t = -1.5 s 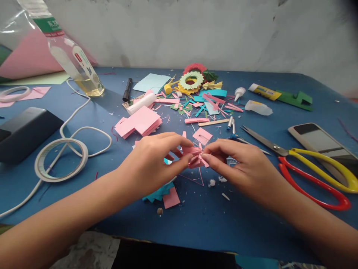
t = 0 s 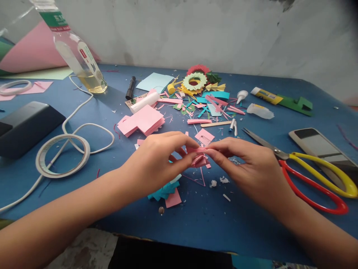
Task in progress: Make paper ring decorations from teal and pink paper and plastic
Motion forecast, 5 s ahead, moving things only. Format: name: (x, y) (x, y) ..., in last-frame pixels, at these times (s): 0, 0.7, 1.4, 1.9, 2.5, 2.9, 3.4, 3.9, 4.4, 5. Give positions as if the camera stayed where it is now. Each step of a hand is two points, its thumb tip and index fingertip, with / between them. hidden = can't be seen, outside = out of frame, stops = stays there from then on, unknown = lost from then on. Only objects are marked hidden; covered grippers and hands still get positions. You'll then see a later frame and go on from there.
right hand: (208, 153)/(205, 154) (213, 157)/(205, 154) (212, 163)/(205, 160) (212, 163)/(206, 159) (212, 163)/(207, 160) (213, 159)/(212, 159) (210, 155)/(210, 156) (213, 154)/(210, 158) (211, 155)/(207, 155) (214, 154)/(214, 159)

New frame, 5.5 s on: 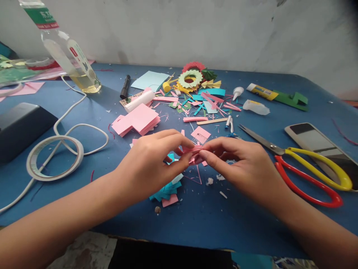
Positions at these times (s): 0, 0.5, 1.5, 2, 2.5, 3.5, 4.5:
pink folded paper pendant: (195, 155) (195, 155) (195, 154) (194, 159) (192, 162) (191, 168) (200, 167)
left hand: (193, 155)/(196, 153) (191, 154)/(194, 151) (189, 152)/(197, 151) (194, 162)/(194, 158) (187, 167)/(190, 165) (187, 170)/(189, 171) (197, 169)/(199, 167)
right hand: (202, 153)/(198, 155) (194, 162)/(192, 155) (200, 157)/(197, 153) (201, 162)/(196, 159) (198, 166)/(193, 163) (197, 171)/(193, 173) (199, 171)/(198, 173)

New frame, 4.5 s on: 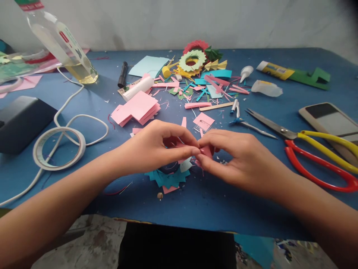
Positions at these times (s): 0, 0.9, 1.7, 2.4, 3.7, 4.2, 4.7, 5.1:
teal spiky paper ring: (169, 171) (169, 171) (169, 171) (169, 171) (169, 171) (158, 172) (153, 163) (163, 145)
pink folded paper pendant: (200, 152) (198, 151) (191, 143) (191, 141) (191, 141) (191, 141) (186, 166) (190, 166)
left hand: (197, 154)/(200, 153) (192, 156)/(194, 152) (176, 142)/(196, 129) (150, 191)/(159, 175) (131, 202)/(127, 206) (126, 195)/(125, 198) (121, 143)/(117, 145) (168, 143)/(158, 131)
right hand: (200, 157)/(199, 159) (197, 157)/(193, 153) (195, 154)/(192, 143) (216, 124)/(208, 120) (246, 105)/(232, 108) (231, 118)/(216, 120) (170, 153)/(164, 149) (184, 139)/(176, 138)

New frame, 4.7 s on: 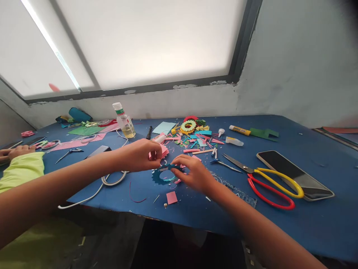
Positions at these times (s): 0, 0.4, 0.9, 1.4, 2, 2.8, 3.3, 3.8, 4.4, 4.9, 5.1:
teal spiky paper ring: (166, 175) (170, 168) (170, 166) (174, 169) (171, 161) (148, 135) (140, 116) (153, 122) (144, 115) (144, 124) (141, 124)
pink folded paper pendant: (180, 178) (182, 180) (182, 178) (183, 178) (179, 178) (153, 162) (152, 144) (153, 145) (142, 135) (142, 143) (141, 143)
light green paper ring with dark green pendant: (189, 125) (189, 125) (189, 125) (189, 125) (189, 125) (189, 125) (189, 125) (189, 125) (184, 126) (190, 107) (185, 98)
left hand: (159, 163)/(157, 164) (171, 164)/(169, 162) (168, 153)/(168, 153) (178, 157)/(175, 159) (172, 148)/(170, 148) (139, 118)/(142, 116) (135, 96)/(138, 82) (148, 104)/(148, 90) (135, 94)/(139, 83) (132, 103)/(138, 97) (133, 106)/(140, 104)
right hand: (173, 170)/(170, 169) (177, 165)/(175, 165) (178, 163)/(177, 162) (175, 164)/(175, 162) (179, 162)/(173, 156) (198, 143)/(193, 144) (192, 148)/(190, 146) (191, 149)/(191, 146) (183, 127)/(184, 125) (182, 110)/(183, 108) (179, 96)/(179, 100)

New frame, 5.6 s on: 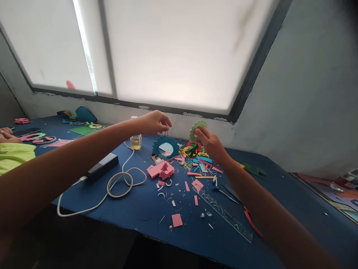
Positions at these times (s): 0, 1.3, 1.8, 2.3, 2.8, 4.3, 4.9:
teal spiky paper ring: (166, 148) (175, 170) (175, 173) (178, 175) (175, 168) (176, 154) (188, 168)
pink folded paper pendant: (165, 170) (173, 191) (172, 192) (176, 192) (178, 191) (180, 178) (191, 189)
light green paper ring with dark green pendant: (198, 132) (193, 161) (191, 161) (196, 161) (194, 165) (185, 149) (198, 162)
left hand: (170, 131)/(172, 130) (192, 154)/(190, 150) (189, 154)/(187, 152) (191, 158)/(188, 156) (190, 153)/(189, 148) (189, 132)/(191, 130) (198, 146)/(200, 145)
right hand: (197, 128)/(191, 132) (184, 165)/(186, 168) (182, 165)/(186, 169) (184, 165)/(188, 170) (187, 172)/(186, 165) (201, 177)/(200, 178) (209, 164)/(202, 156)

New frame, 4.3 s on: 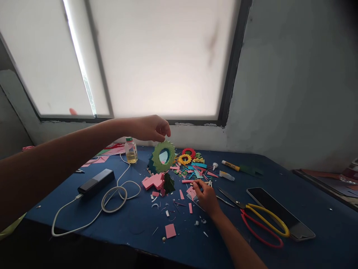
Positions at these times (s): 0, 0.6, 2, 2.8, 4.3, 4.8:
teal spiky paper ring: (154, 161) (164, 172) (153, 181) (146, 196) (143, 193) (143, 192)
pink folded paper pendant: (160, 184) (171, 193) (152, 198) (160, 205) stops
light green paper ring with dark green pendant: (163, 156) (173, 167) (185, 159) (199, 163) (198, 166) (193, 160)
left hand: (163, 141)/(167, 139) (170, 152)/(174, 151) (156, 165)/(156, 161) (139, 177)/(141, 176) (134, 178)/(135, 175) (134, 178)/(135, 175)
right hand: (192, 183)/(192, 184) (188, 168)/(184, 162) (190, 146)/(192, 147) (197, 150)/(196, 151) (193, 150)/(196, 147) (190, 146)/(191, 143)

